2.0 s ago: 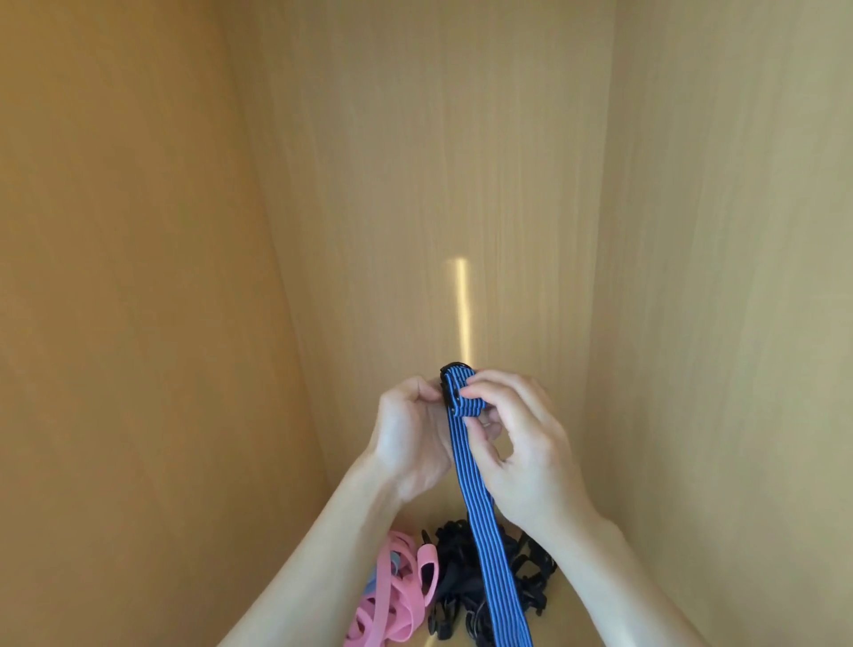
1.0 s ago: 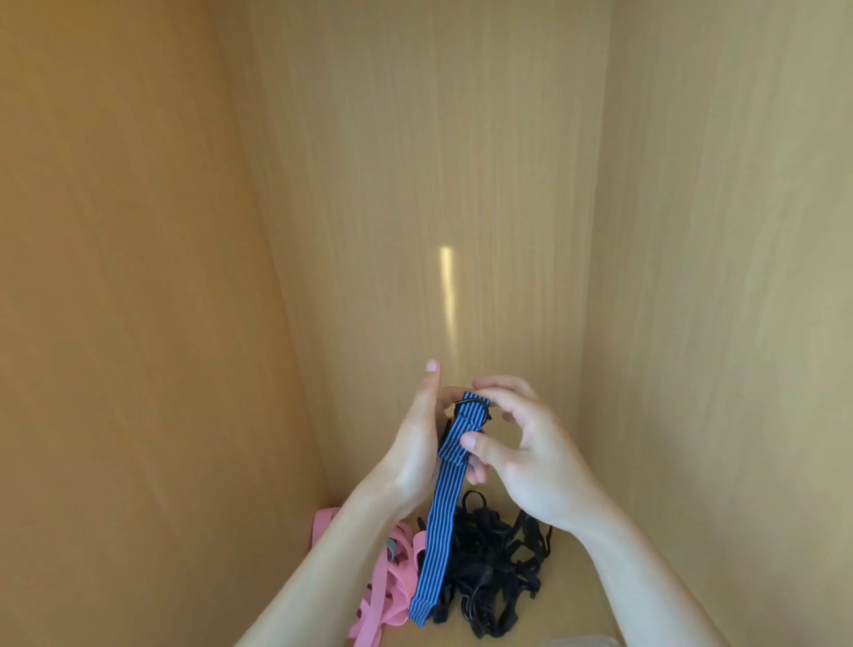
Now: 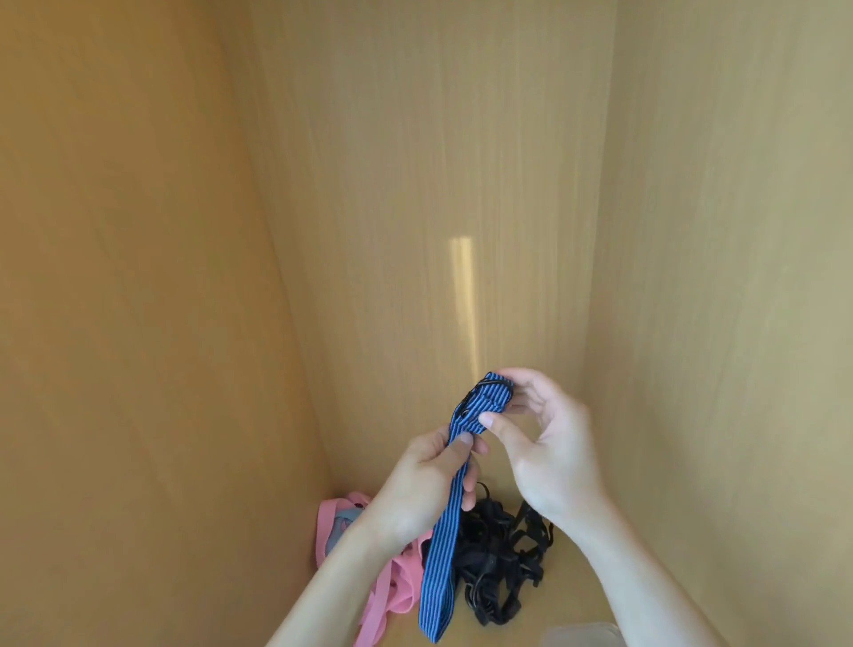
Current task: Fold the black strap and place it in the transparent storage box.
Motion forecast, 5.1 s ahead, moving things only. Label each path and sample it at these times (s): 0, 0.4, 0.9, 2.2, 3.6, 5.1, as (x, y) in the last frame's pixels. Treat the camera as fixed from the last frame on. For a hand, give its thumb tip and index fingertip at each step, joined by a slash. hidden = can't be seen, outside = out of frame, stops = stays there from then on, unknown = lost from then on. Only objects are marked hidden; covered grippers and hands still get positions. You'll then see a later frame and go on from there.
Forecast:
blue striped strap: (460, 460) (459, 501) (454, 495) (441, 526) (457, 497) (468, 520)
left hand: (465, 436)/(480, 456) (499, 459)/(489, 443) (478, 482)/(475, 422) (461, 466)/(465, 458) (471, 506)/(478, 493) (460, 582)/(472, 511)
right hand: (479, 416)/(487, 379) (481, 456)/(465, 435) (470, 438)/(463, 397) (454, 468)/(433, 432) (466, 460)/(467, 403) (464, 543)/(481, 488)

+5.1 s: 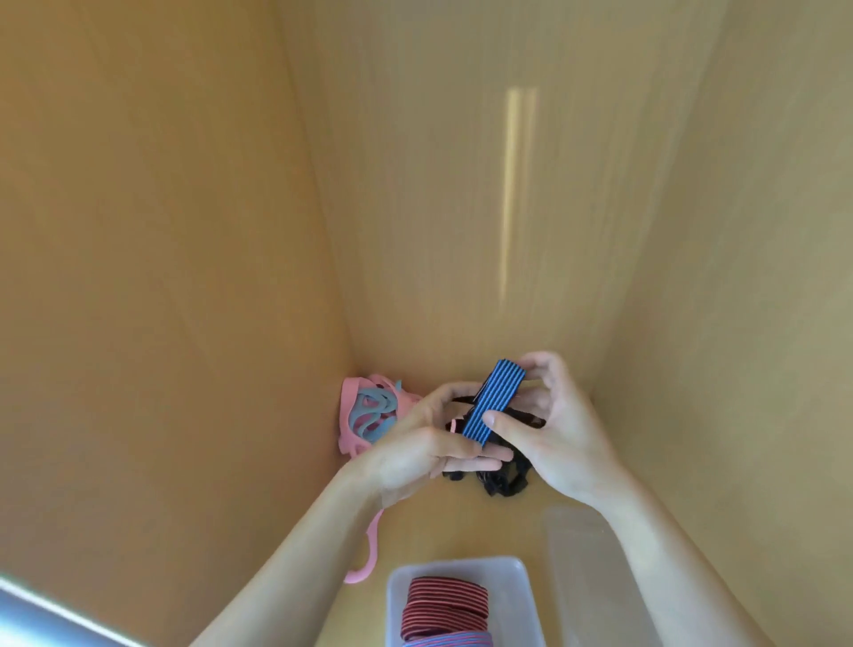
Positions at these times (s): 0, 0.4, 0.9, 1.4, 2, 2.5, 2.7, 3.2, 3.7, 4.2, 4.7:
blue striped strap: (493, 402) (528, 470) (547, 577) (540, 609) (537, 606) (539, 609) (533, 612) (530, 612) (488, 587) (494, 606) (494, 606)
transparent box with striped straps: (464, 614) (464, 614) (464, 614) (464, 614) (464, 614) (499, 602) (498, 601) (490, 596) (446, 592) (460, 601) (462, 609)
left hand: (480, 454)/(497, 395) (493, 500)/(491, 470) (497, 565)/(516, 554) (500, 556)/(550, 587) (492, 583)/(549, 559) (511, 556)/(524, 552) (514, 557)/(522, 555) (505, 613)/(532, 563) (456, 627)/(495, 543) (459, 620)/(496, 522) (475, 578)/(490, 512)
right hand: (487, 421)/(511, 373) (514, 474)/(554, 447) (574, 604)/(572, 584) outside/(543, 597) outside/(549, 633) (525, 639)/(536, 597) (524, 643)/(524, 600) outside/(539, 621) (498, 622)/(494, 593) (550, 587)/(546, 583) (547, 588)/(581, 591)

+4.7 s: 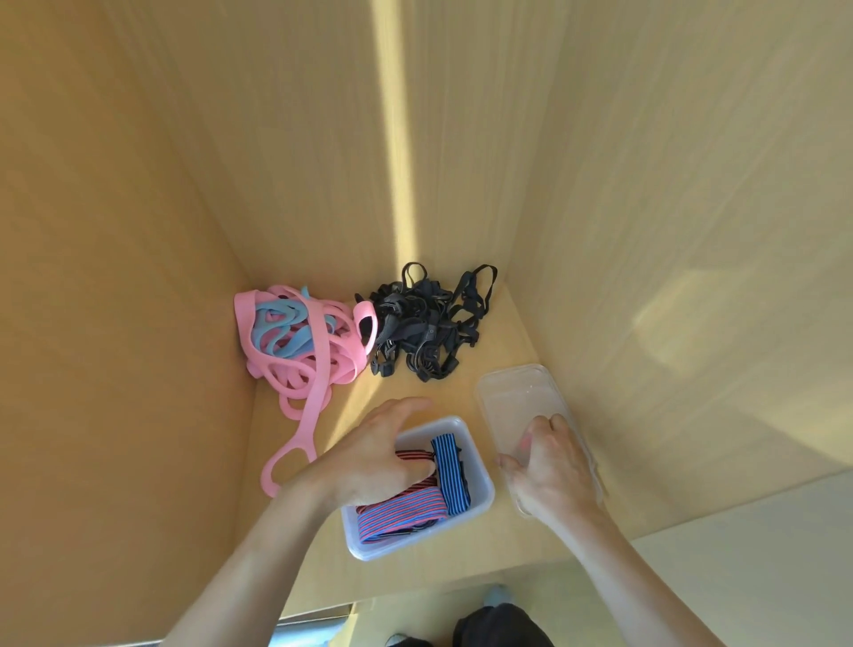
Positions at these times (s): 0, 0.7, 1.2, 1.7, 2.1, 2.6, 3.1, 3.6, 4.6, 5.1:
transparent plastic lid: (533, 427) (537, 430) (525, 396) (444, 430) (406, 487) (413, 490) (410, 487) (408, 478) (407, 492) (407, 505)
left hand: (429, 461)/(434, 396) (428, 450)/(436, 405) (402, 423)/(417, 388) (397, 429)/(398, 438) (370, 491)/(350, 441) (366, 497)/(371, 441) (398, 477)/(380, 439) (401, 473)/(381, 434) (376, 464)/(394, 427) (367, 459)/(373, 424)
right hand: (496, 450)/(527, 444) (503, 458)/(531, 438) (562, 422)/(559, 415) (510, 390)/(513, 371) (462, 406)/(453, 407) (454, 421)/(442, 419) (460, 420)/(442, 425) (451, 437)/(434, 427) (389, 560)/(384, 448) (387, 543)/(380, 451)

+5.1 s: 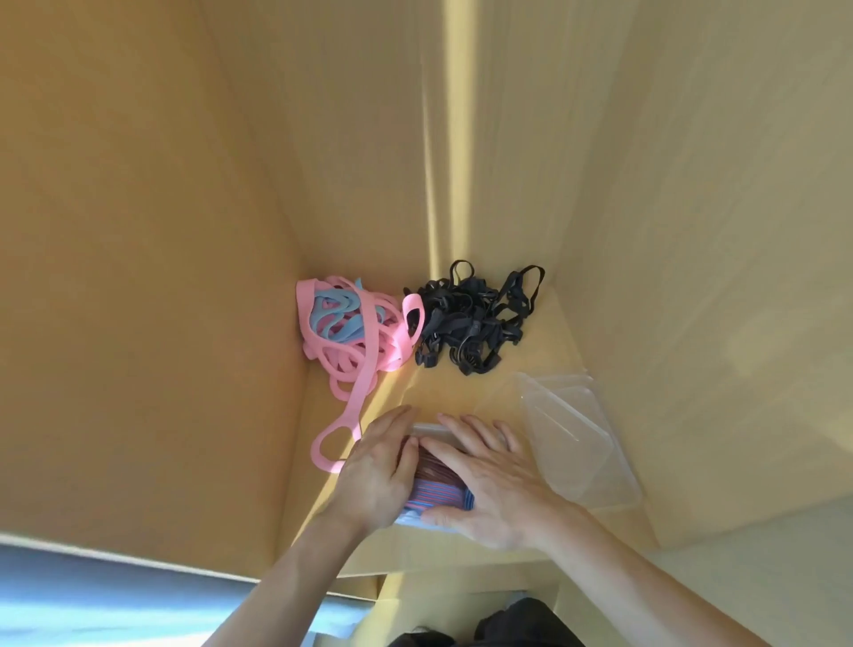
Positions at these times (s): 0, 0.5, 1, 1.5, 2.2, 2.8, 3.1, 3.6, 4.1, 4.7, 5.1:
blue striped strap: hidden hidden hidden hidden hidden hidden hidden hidden hidden (461, 438) (463, 413)
transparent box with striped straps: (445, 480) (440, 481) (435, 477) (438, 472) (433, 472) (440, 472) (438, 475) (430, 467) (433, 439) (439, 413) (444, 383)
transparent plastic lid: (445, 472) (439, 473) (437, 468) (439, 464) (435, 465) (444, 463) (441, 463) (430, 454) (435, 425) (446, 396) (456, 368)
left hand: (408, 436)/(415, 406) (411, 443)/(416, 415) (395, 426)/(404, 405) (388, 434)/(399, 408) (399, 439)/(397, 419) (385, 431)/(401, 417) (383, 431)/(397, 421) (368, 415)/(393, 414) (375, 392)/(397, 382) (371, 402)/(389, 373) (407, 370)/(401, 339)
right hand: (423, 511)/(421, 430) (416, 509)/(423, 437) (414, 521)/(414, 436) (412, 525)/(423, 406) (407, 505)/(429, 417) (404, 501)/(411, 436) (403, 515)/(412, 448) (394, 513)/(395, 427) (410, 453)/(418, 387) (424, 409)/(430, 362) (434, 360)/(434, 340)

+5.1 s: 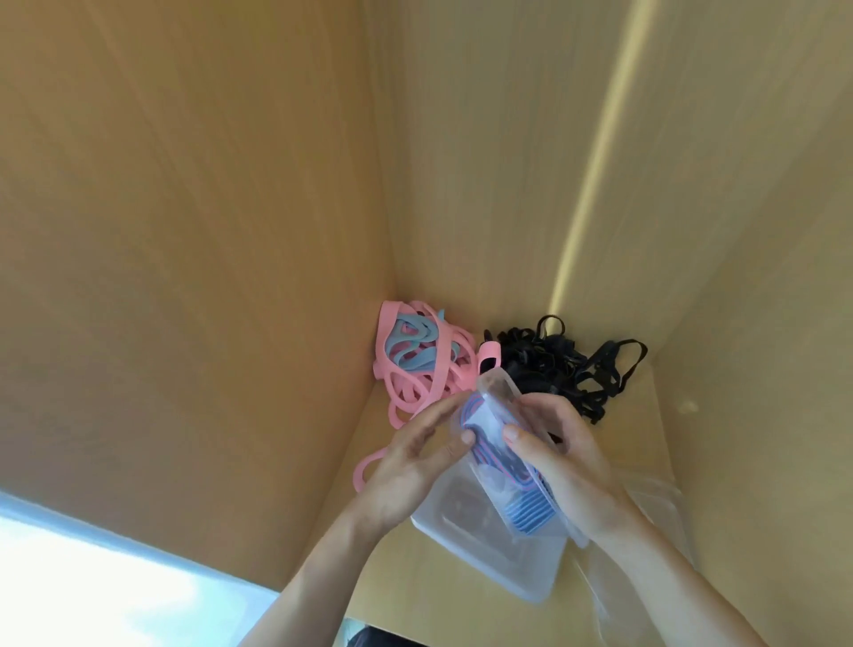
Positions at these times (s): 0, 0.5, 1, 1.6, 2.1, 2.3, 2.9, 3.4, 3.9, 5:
blue striped strap: (529, 510) (535, 463) (551, 468) (579, 436) (690, 446) (683, 450) (652, 441) (621, 394) (624, 400) (635, 408)
transparent box with striped straps: (510, 456) (516, 406) (528, 407) (574, 386) (692, 409) (693, 413) (664, 412) (645, 375) (643, 378) (638, 387)
transparent plastic lid: (529, 446) (536, 384) (541, 381) (586, 376) (707, 403) (704, 408) (672, 408) (650, 371) (649, 373) (643, 384)
pile of black straps: (560, 367) (560, 367) (560, 367) (560, 367) (560, 367) (543, 378) (515, 379) (518, 378) (528, 378) (528, 378)
empty translucent plastic tub: (482, 536) (482, 536) (482, 536) (482, 536) (482, 536) (482, 536) (482, 536) (482, 536) (482, 536) (506, 529)
left hand: (475, 432)/(476, 394) (498, 407)/(473, 363) (519, 414)/(496, 376) (533, 382)/(557, 366) (597, 377)/(619, 368) (629, 394)/(650, 379) (571, 392)/(569, 376) (548, 370)/(562, 351) (500, 411)/(522, 403) (464, 483)/(476, 463)
right hand: (508, 434)/(511, 405) (525, 399)/(517, 346) (558, 399)/(540, 359) (555, 468)/(592, 373) (649, 453)/(687, 416) (645, 459)/(677, 428) (616, 452)/(643, 424) (596, 402)/(619, 374) (618, 432)/(640, 375) (522, 429)/(533, 442)

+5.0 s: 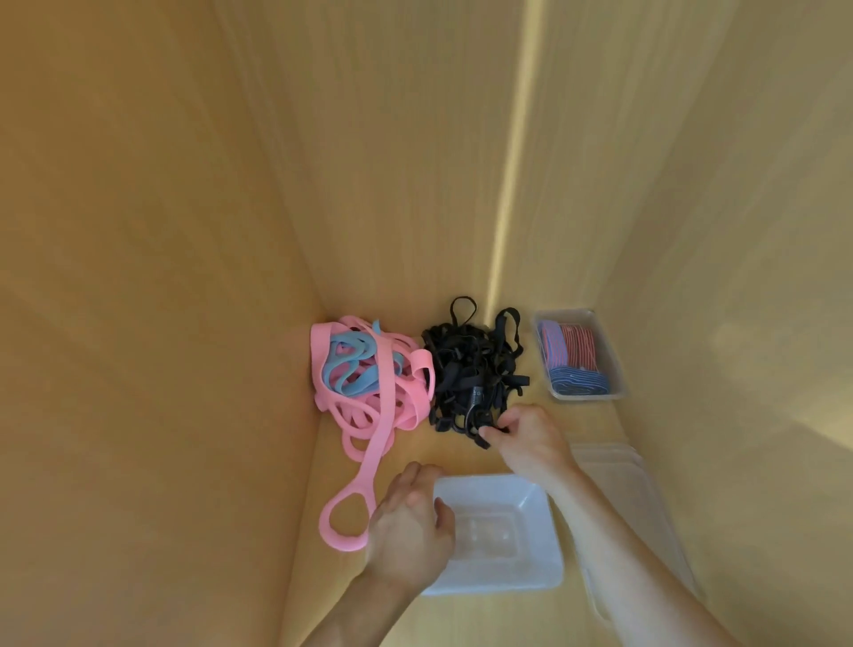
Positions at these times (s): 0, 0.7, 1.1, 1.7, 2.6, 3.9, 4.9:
black strap with hooks: (490, 424) (526, 336) (505, 245) (531, 209) (548, 184) (508, 156) (490, 254)
left hand: (438, 502)/(445, 476) (454, 425)/(467, 391) (513, 324)/(503, 314) (451, 303)/(476, 262) (415, 237)/(421, 255) (481, 288)/(483, 291) (467, 240)/(443, 217)
right hand: (482, 427)/(494, 438) (533, 314)/(523, 315) (543, 155)/(526, 162) (623, 139)/(623, 113) (666, 157)/(677, 112) outside (509, 268)/(505, 263)

